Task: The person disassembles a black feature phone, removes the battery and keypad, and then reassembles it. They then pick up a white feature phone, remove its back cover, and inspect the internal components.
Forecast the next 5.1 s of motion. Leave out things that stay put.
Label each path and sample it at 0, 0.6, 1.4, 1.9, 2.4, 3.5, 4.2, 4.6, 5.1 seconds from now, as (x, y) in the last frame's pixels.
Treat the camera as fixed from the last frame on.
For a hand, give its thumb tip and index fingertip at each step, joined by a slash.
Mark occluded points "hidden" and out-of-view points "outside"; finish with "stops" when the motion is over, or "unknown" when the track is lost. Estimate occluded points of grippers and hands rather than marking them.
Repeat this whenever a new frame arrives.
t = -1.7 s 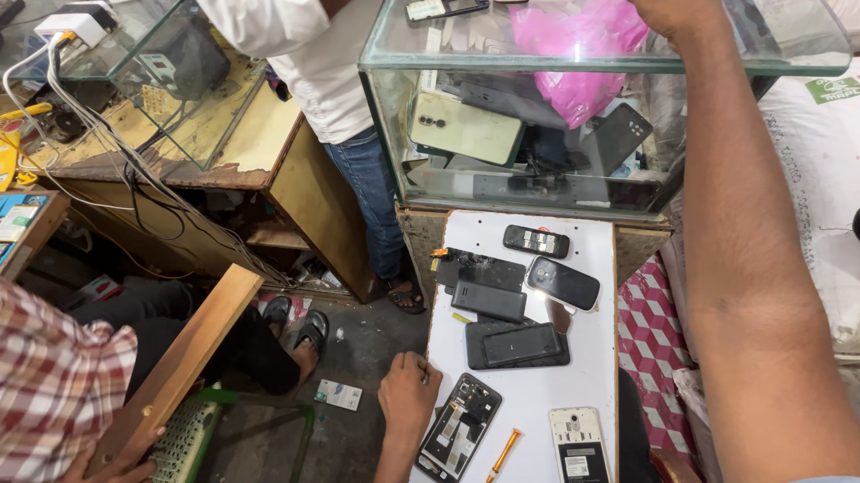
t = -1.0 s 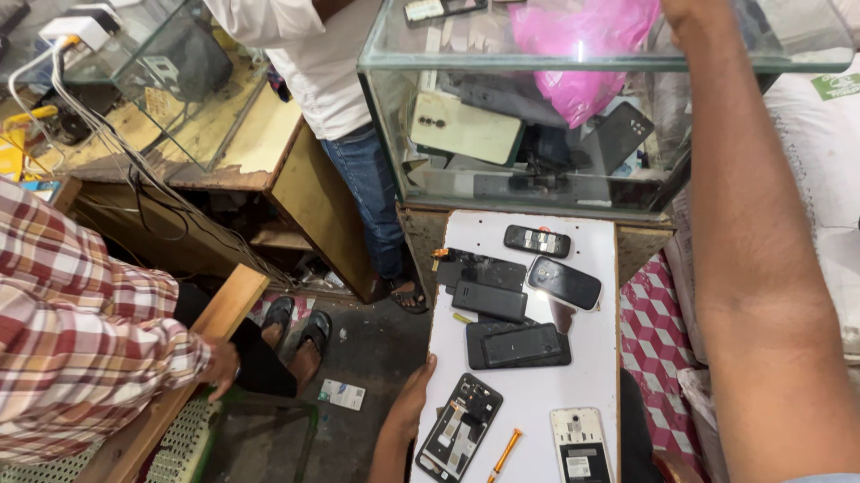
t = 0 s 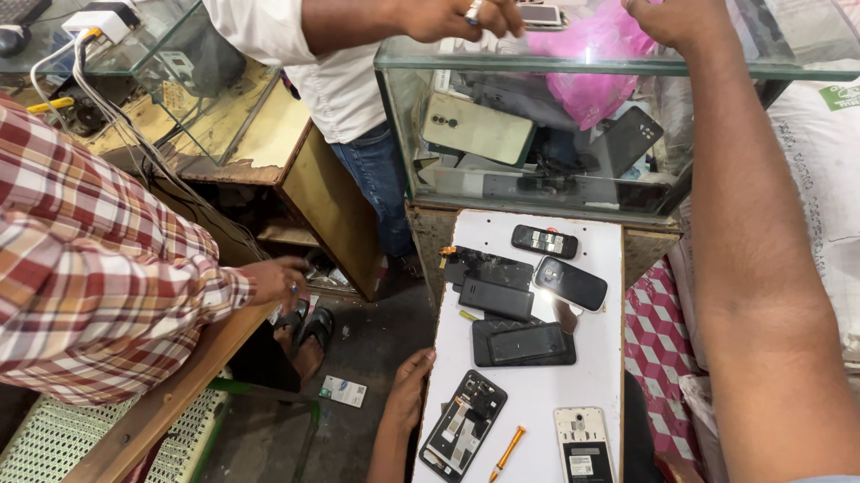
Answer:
white feature phone with loose screen: (529, 16) (529, 16) (565, 16) (585, 10) (590, 11) (616, 22) (539, 395) (540, 390) (552, 402)
left hand: (432, 354)/(442, 351) (444, 352)/(462, 360) (442, 350)/(461, 357) (434, 350)/(456, 356) (430, 347)/(453, 351) (424, 342)/(439, 345) (549, 410)/(533, 360) (553, 403)/(541, 363) (560, 427)/(552, 372)

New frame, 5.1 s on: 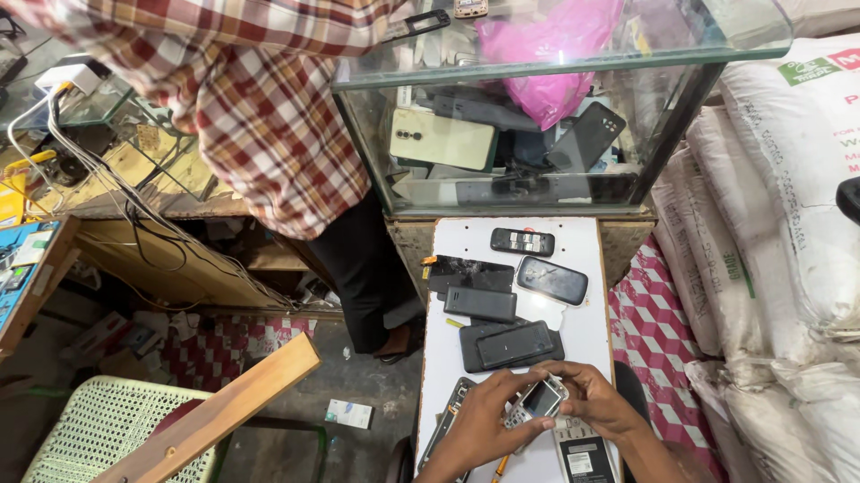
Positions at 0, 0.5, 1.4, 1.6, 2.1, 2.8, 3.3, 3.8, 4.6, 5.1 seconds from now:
white feature phone with loose screen: (535, 402) (548, 410) (569, 374) (569, 376) (546, 389) (548, 433) (549, 458) (554, 471) outside outside
left hand: (549, 427)/(538, 373) (550, 426)/(536, 378) (569, 433)/(563, 415) (567, 430)/(554, 401) (555, 445)/(528, 391) outside/(522, 436) outside/(523, 470) outside outside outside
right hand: (565, 407)/(539, 375) (579, 393)/(541, 373) (600, 356)/(558, 342) (599, 354)/(557, 339) (578, 361)/(540, 346) (587, 405)/(546, 369) (586, 449)/(547, 396) (582, 459)/(557, 419) outside/(580, 448) outside/(586, 453)

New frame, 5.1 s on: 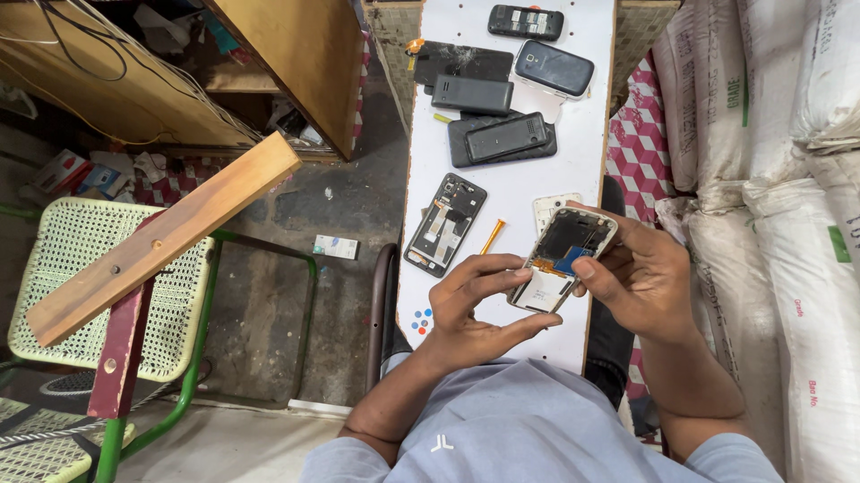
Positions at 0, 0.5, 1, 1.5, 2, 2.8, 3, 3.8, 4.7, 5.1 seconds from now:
white feature phone with loose screen: (562, 260) (564, 261) (566, 258) (555, 258) (538, 258) (545, 251) (547, 249) (544, 243) (654, 182) (712, 167)
left hand: (554, 325)/(526, 272) (553, 325)/(526, 271) (534, 318)/(533, 273) (533, 307)/(521, 250) (525, 266)/(511, 229) (545, 281)/(530, 227) (545, 278)/(525, 224) (551, 269)/(518, 227) (634, 229)/(624, 173) (678, 226)/(668, 167)
right hand: (580, 260)/(579, 214) (582, 258)/(583, 213) (586, 253)/(583, 210) (575, 250)/(569, 210) (588, 230)/(551, 210) (589, 239)/(578, 205) (589, 240)/(590, 201) (563, 258)/(590, 213) (673, 226)/(764, 202) (751, 179)/(838, 178)

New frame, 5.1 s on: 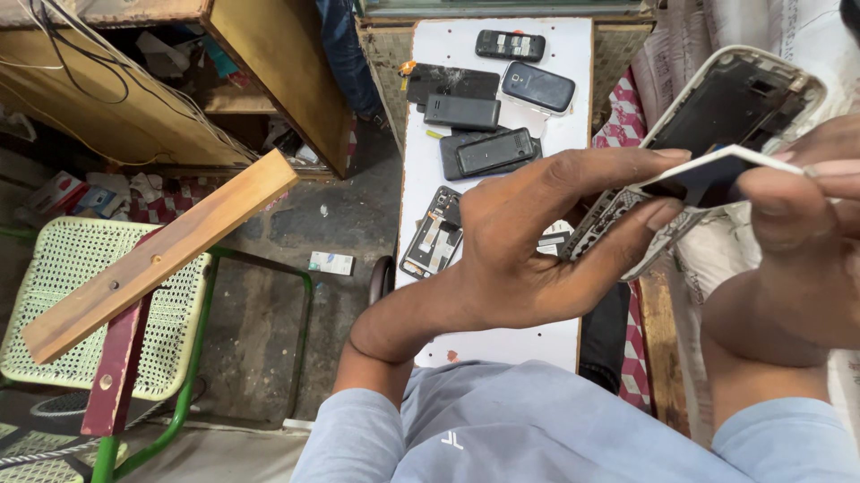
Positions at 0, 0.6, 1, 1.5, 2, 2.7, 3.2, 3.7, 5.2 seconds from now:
white feature phone with loose screen: (688, 164) (740, 137) (701, 165) (727, 136) (773, 128) (795, 113) (812, 103) (764, 116) (621, 292)
left hand: (660, 212)/(648, 157) (705, 209)/(680, 146) (681, 219)/(666, 156) (686, 202)/(671, 133) (751, 209)/(735, 124) (778, 309)/(734, 64) (793, 317)/(748, 65) (747, 314)/(693, 84) (604, 366)/(575, 282)
right hand: (725, 177)/(801, 175) (785, 175)/(833, 172) (825, 164)/(826, 156) (817, 175)/(817, 158) (815, 197)/(796, 177) (805, 178)/(814, 144) (797, 188)/(829, 149) (747, 198)/(804, 157) (638, 327)/(671, 312)

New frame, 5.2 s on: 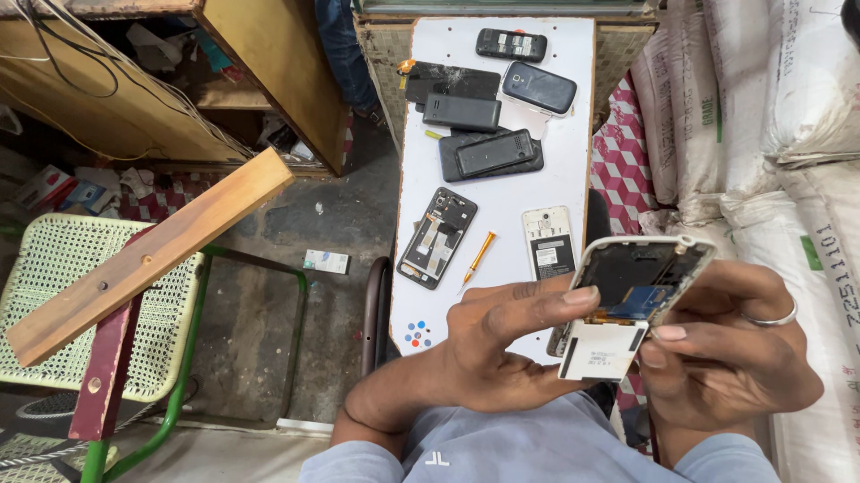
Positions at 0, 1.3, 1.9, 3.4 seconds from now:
white feature phone with loose screen: (625, 302) (649, 302) (654, 299) (614, 293)
left hand: (605, 377)/(579, 293) (617, 367)/(611, 295) (598, 358)/(622, 300) (575, 298)/(577, 224)
right hand: (641, 338)/(676, 322) (676, 319)/(829, 235) (659, 325)/(707, 224) (625, 251)/(652, 208)

